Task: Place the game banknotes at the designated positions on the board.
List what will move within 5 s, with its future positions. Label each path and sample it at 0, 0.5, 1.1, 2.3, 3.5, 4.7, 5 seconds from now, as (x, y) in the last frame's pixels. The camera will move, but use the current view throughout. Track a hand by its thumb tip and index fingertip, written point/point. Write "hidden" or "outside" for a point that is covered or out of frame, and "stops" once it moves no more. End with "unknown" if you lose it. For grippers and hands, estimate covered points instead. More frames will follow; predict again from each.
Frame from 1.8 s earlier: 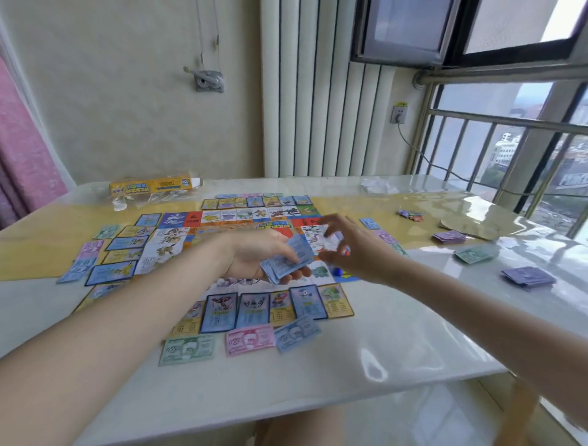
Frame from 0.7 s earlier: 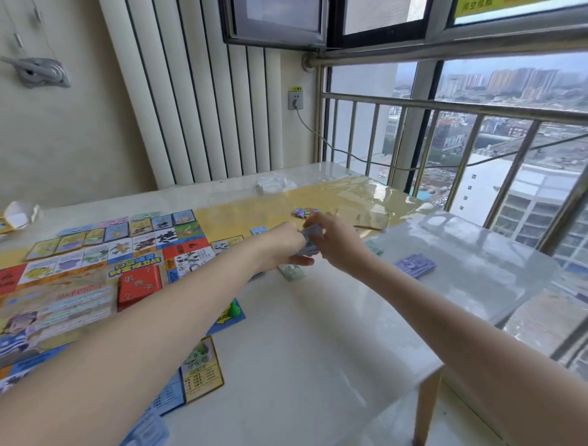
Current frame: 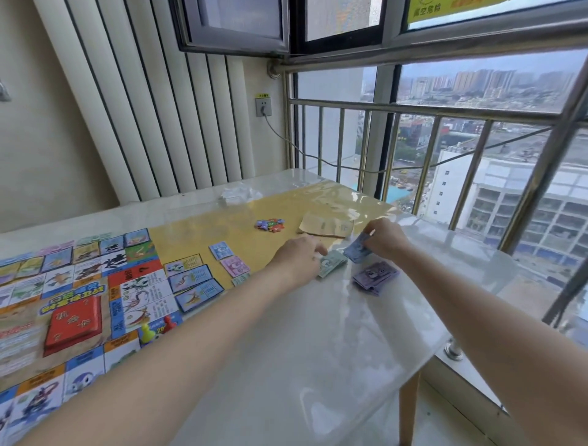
stack of purple banknotes: (374, 277) (374, 277) (374, 277) (384, 278) (396, 265) (390, 278) (377, 266)
left hand: (313, 251)/(325, 247) (286, 242)/(297, 239) (349, 251)/(346, 245) (382, 291)/(366, 265) (383, 279)/(368, 273) (376, 280)/(375, 251) (355, 255)/(360, 262)
right hand: (372, 242)/(366, 239) (349, 234)/(341, 237) (375, 253)/(363, 253) (385, 283)/(365, 267) (404, 261)/(393, 268) (390, 285)/(382, 270) (380, 272)/(374, 263)

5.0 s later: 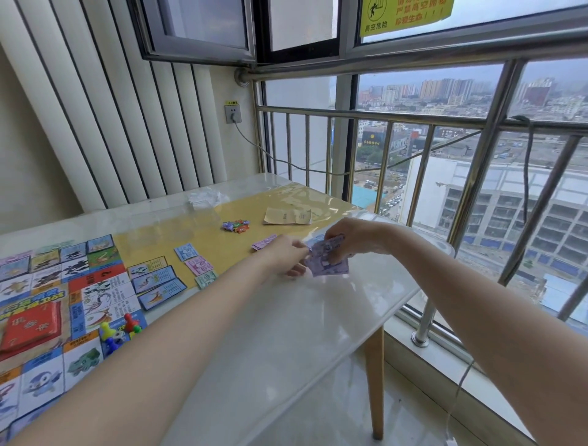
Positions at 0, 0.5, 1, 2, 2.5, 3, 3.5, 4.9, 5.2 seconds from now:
stack of purple banknotes: (326, 257) (245, 209) (155, 219) (148, 257) outside outside outside outside outside
purple banknote: hidden hidden hidden hidden (14, 236) (87, 237) hidden (92, 236) (92, 236)
left hand: (309, 248)/(313, 254) (239, 206)/(243, 202) (164, 217)/(171, 215) (163, 265)/(165, 259) outside (2, 237)/(7, 241) outside outside outside
right hand: (331, 262)/(326, 255) (244, 211)/(238, 208) (166, 214)/(171, 210) (171, 249)/(179, 251) (33, 229)/(35, 219) (100, 224)/(102, 225) outside outside outside

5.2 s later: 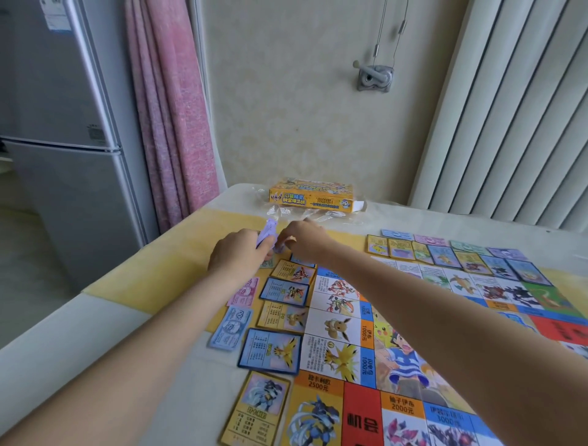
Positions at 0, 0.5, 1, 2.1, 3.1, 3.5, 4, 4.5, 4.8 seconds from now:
stack of purple banknotes: (268, 231) (264, 221) (514, 308) outside outside outside outside outside outside
left hand: (272, 230)/(259, 254) (272, 217)/(268, 241) (540, 345)/(511, 341) outside outside outside outside outside outside
right hand: (293, 238)/(275, 242) (307, 229)/(282, 226) (486, 315)/(496, 329) outside outside outside outside outside outside

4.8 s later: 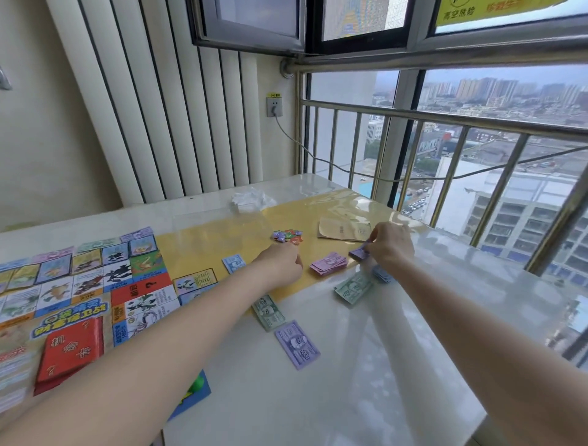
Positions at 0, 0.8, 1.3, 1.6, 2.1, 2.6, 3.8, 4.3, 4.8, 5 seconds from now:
left hand: (293, 262)/(300, 268) (226, 238)/(242, 239) (227, 244)/(244, 245) (231, 244)/(247, 236) (227, 248)/(243, 237) (227, 249)/(238, 242) (230, 275)/(237, 236) (266, 272)/(269, 231) (252, 259)/(261, 232) (214, 250)/(219, 225)
right hand: (375, 243)/(375, 239) (292, 225)/(279, 210) (289, 237)/(282, 232) (314, 225)/(298, 223) (302, 236)/(296, 228) (286, 209)/(275, 209) (252, 275)/(248, 277) (296, 246)/(288, 250) (314, 230)/(301, 230) (277, 233)/(273, 218)

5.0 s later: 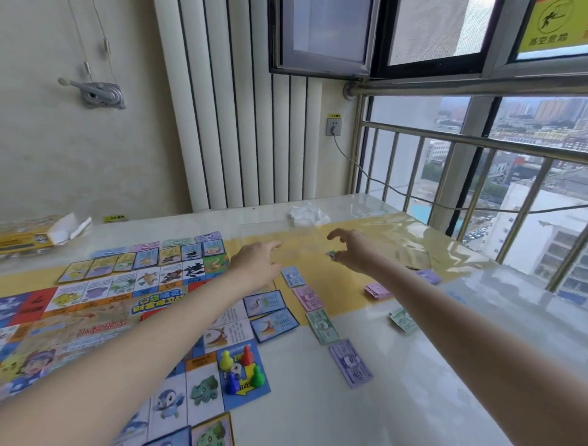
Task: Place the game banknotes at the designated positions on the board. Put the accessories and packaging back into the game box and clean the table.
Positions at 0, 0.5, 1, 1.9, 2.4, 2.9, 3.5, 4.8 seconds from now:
clear plastic tray with yellow leaflet: (409, 257) (316, 237) (320, 240) (133, 209) outside (82, 187) (97, 193) (98, 59)
yellow cardboard game box: (32, 235) (32, 235) (32, 235) (32, 235) (32, 235) (47, 245) (36, 240) (100, 247)
left hand: (277, 260)/(282, 238) (246, 241)/(237, 230) (247, 250)/(239, 238) (108, 235)/(109, 210) outside outside/(36, 213) (2, 217)/(22, 201) outside/(14, 170)
right hand: (333, 251)/(330, 236) (371, 235)/(369, 224) (375, 242)/(377, 239) (182, 177)/(174, 178) (50, 189)/(73, 213) (104, 191)/(124, 198) (119, 196)/(133, 203) (129, 81)/(146, 93)

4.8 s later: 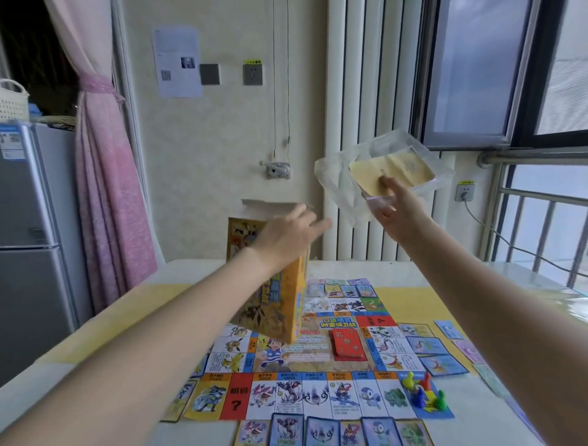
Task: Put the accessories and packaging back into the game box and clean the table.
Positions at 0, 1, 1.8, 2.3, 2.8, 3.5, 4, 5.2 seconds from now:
clear plastic tray with yellow leaflet: (384, 175) (343, 190) (333, 197) (301, 200) (310, 217) (311, 213) (307, 217) (299, 241)
yellow cardboard game box: (267, 277) (301, 304) stops
left hand: (304, 223)/(320, 226) (333, 262)/(343, 251) (287, 246)/(273, 234) (287, 249)/(276, 239) (288, 244)/(278, 233) (297, 242)/(276, 235) (299, 242)/(277, 236) (286, 246)/(266, 235)
right hand: (374, 179)/(377, 184) (340, 202)/(344, 201) (331, 211)/(338, 196) (310, 218)/(315, 194) (312, 235)/(333, 221) (308, 241)/(332, 210) (310, 195)/(320, 155) (301, 243)/(306, 224)

